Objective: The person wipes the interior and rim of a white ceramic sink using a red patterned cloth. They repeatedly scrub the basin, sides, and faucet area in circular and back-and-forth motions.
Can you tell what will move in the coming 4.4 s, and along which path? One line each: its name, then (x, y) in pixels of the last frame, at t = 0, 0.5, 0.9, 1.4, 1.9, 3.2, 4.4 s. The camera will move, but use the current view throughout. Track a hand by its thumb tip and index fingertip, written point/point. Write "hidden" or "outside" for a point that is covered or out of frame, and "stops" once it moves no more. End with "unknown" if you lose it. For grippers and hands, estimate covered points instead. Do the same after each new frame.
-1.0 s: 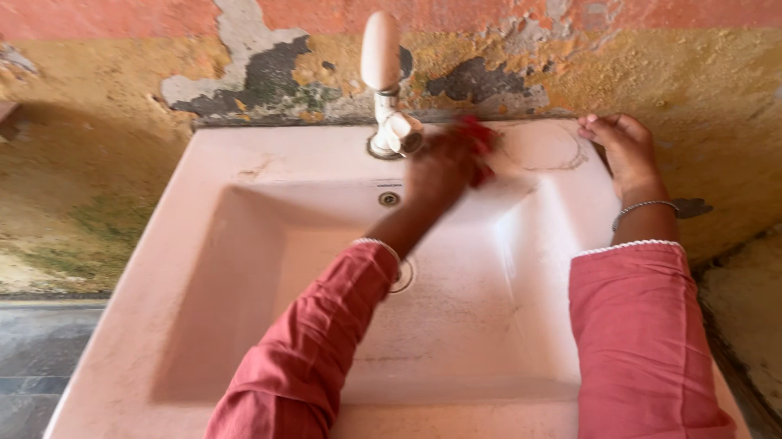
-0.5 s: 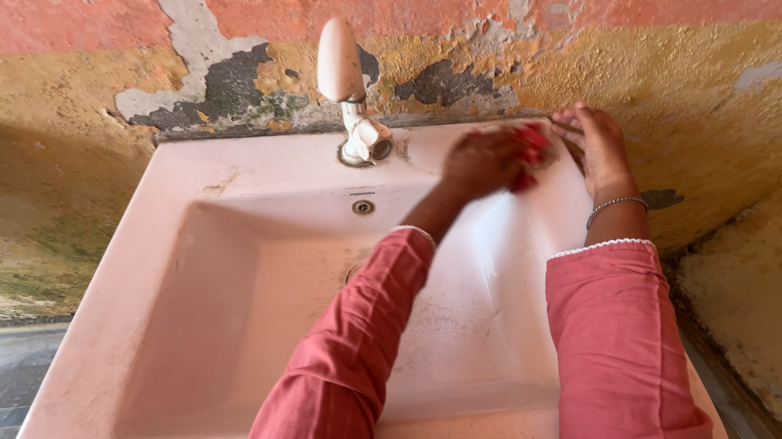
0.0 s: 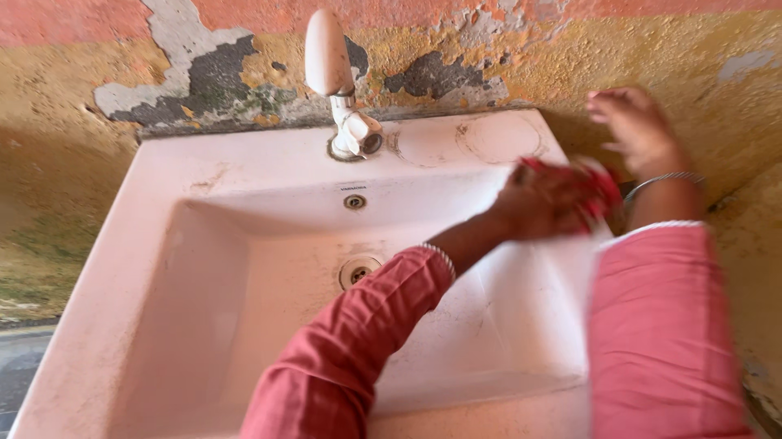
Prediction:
red patterned cloth: (584, 189) (570, 189) (480, 159) (417, 357) (471, 228) (374, 329) (448, 274)
left hand: (580, 240)/(595, 198) (570, 220)/(585, 199) (486, 203)/(498, 168) (399, 367)/(420, 351) (496, 278)/(498, 236) (374, 369)/(401, 346) (442, 319)/(457, 283)
right hand: (588, 100)/(597, 101) (554, 127)/(567, 120) (502, 175)/(514, 138) (504, 190)/(510, 148) (512, 179)/(514, 149) (504, 200)/(513, 154) (503, 200)/(513, 153)

